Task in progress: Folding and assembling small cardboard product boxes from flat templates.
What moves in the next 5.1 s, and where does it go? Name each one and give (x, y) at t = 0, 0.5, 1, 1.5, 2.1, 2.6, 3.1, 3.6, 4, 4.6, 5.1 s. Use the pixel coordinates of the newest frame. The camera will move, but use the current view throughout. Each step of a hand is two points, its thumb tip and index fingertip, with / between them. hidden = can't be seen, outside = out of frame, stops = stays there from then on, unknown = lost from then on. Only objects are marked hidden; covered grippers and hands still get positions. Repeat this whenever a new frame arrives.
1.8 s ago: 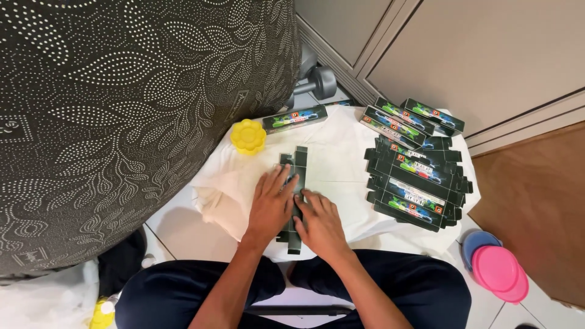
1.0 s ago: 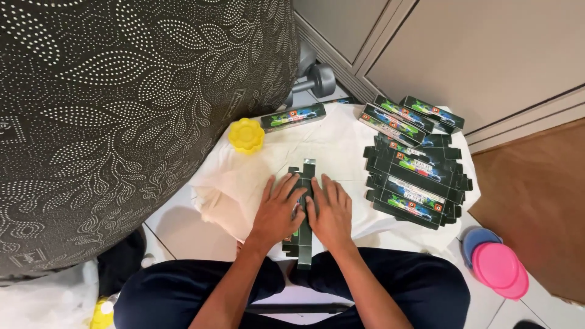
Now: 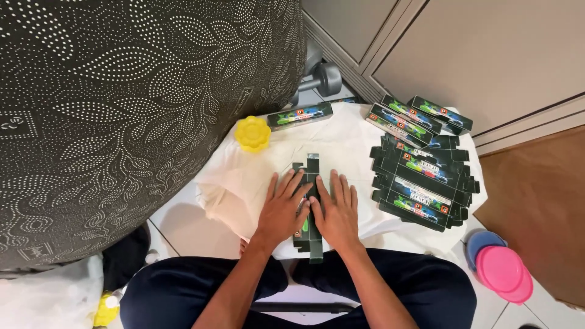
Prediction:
flat black printed cardboard box template with white inside: (307, 207) (307, 208) (307, 209) (306, 208) (306, 208) (304, 199) (303, 198) (302, 197) (302, 196) (303, 187) (303, 185)
left hand: (306, 203)/(311, 185) (307, 205)/(310, 185) (306, 204)/(311, 184) (306, 204)/(311, 185) (306, 203)/(311, 184) (303, 199)/(308, 176) (303, 199)/(307, 175) (303, 197)/(308, 175) (304, 198)/(307, 173) (306, 202)/(300, 172) (306, 200)/(299, 171)
right hand: (311, 200)/(317, 178) (309, 201)/(317, 180) (309, 200)/(317, 181) (308, 204)/(317, 189) (316, 209)/(317, 195) (311, 202)/(313, 183) (304, 205)/(312, 188) (297, 213)/(312, 198) (302, 210)/(314, 196) (306, 206)/(317, 190) (301, 215)/(317, 200)

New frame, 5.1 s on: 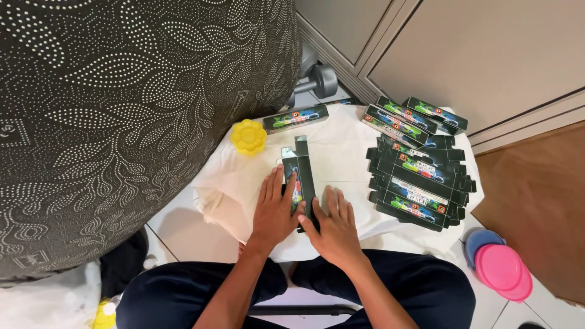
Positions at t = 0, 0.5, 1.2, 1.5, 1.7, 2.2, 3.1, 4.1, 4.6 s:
flat black printed cardboard box template with white inside: (300, 187) (300, 189) (300, 187) (300, 182) (301, 179) (306, 180) (313, 177) (318, 193) (315, 193)
left hand: (303, 202)/(295, 173) (303, 202)/(293, 173) (302, 200)/(292, 171) (308, 200)/(292, 166) (305, 197)/(291, 166) (296, 193)/(293, 173) (313, 210)/(312, 183) (321, 227)/(327, 207) (317, 210)/(322, 201)
right hand: (298, 217)/(314, 202) (301, 239)/(317, 210) (304, 244)/(319, 219) (297, 232)/(315, 200) (301, 223)/(319, 192) (311, 211)/(327, 187) (331, 195)/(335, 185) (337, 193)/(329, 181) (330, 194)/(323, 201)

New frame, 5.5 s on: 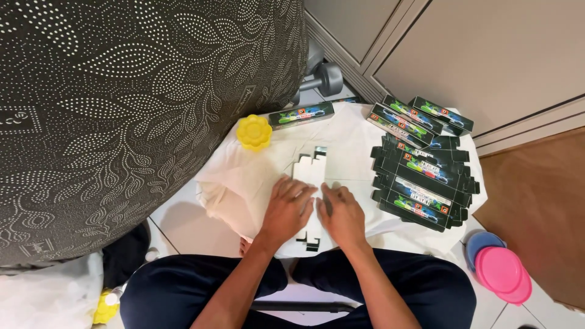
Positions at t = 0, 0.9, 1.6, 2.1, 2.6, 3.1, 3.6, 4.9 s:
left hand: (312, 199)/(317, 190) (310, 200)/(313, 175) (311, 201)/(312, 175) (310, 200)/(312, 175) (308, 198)/(310, 173) (306, 193)/(304, 173) stops
right hand: (319, 202)/(321, 188) (314, 193)/(323, 175) (314, 198)/(322, 181) (313, 202)/(321, 185) (311, 202)/(320, 183) (310, 198)/(316, 179) (308, 202)/(317, 185) (302, 259)/(322, 209)

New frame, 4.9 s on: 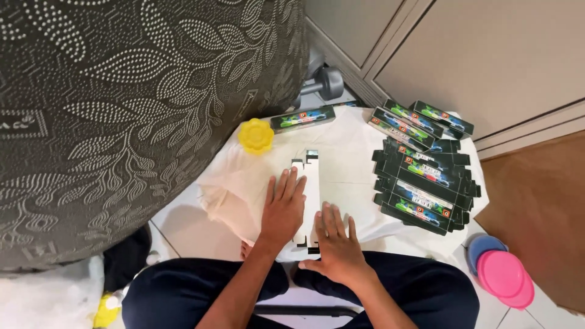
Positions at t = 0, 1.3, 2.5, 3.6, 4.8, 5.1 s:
flat black printed cardboard box template with white inside: (305, 202) (302, 192) (301, 193) (302, 193) (321, 195) (320, 196)
right hand: (301, 264)/(321, 214) (307, 258)/(322, 219) (313, 222)/(320, 214) (309, 210)/(318, 180) (327, 205)/(353, 177) (342, 192)/(352, 183)

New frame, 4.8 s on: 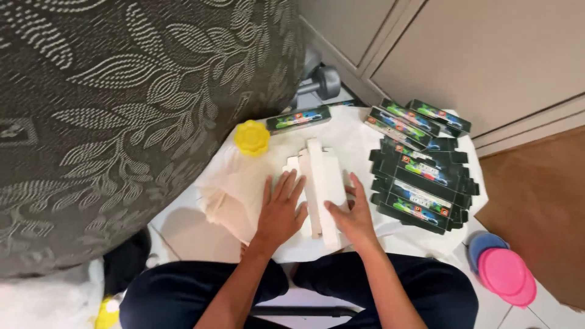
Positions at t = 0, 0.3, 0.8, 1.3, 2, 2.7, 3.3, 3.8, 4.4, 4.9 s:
flat black printed cardboard box template with white inside: (319, 195) (318, 195) (317, 194) (318, 194) (318, 196) (317, 199) (314, 207) stops
left hand: (305, 203)/(304, 177) (302, 205)/(305, 180) (307, 206)/(305, 187) (300, 203)/(296, 182) (299, 201)/(293, 169) (304, 199)/(309, 176) (300, 206)/(296, 173) stops
right hand: (325, 204)/(351, 176) (340, 191)/(350, 181) (337, 185)/(327, 189) (312, 208)/(313, 190) (306, 217)/(306, 194) (308, 220)/(310, 190) (314, 221)/(305, 200) (305, 218)/(306, 193) stops

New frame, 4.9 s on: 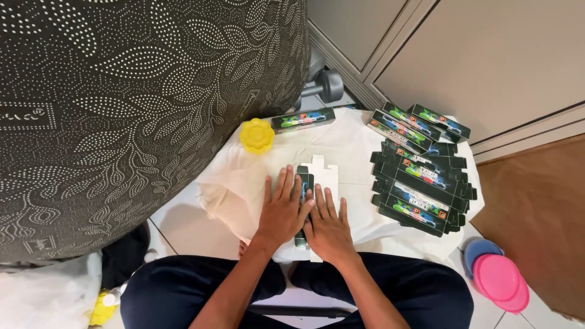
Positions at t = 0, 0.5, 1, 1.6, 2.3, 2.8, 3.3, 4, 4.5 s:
flat black printed cardboard box template with white inside: (316, 207) (317, 205) (319, 199) (323, 192) stops
left hand: (313, 203)/(299, 178) (316, 213)/(298, 187) (319, 216)/(300, 190) (320, 211)/(304, 182) (320, 221)/(300, 192) (317, 231)/(296, 201) (317, 241)/(294, 211) (300, 206)/(301, 194) (311, 222)/(318, 206)
right hand: (306, 218)/(309, 193) (309, 214)/(309, 189) (309, 209)/(311, 184) (309, 207)/(311, 183) (308, 201)/(310, 180) (311, 201)/(313, 181) (310, 202)/(313, 181) (319, 194)/(320, 176) (322, 196)/(337, 171)

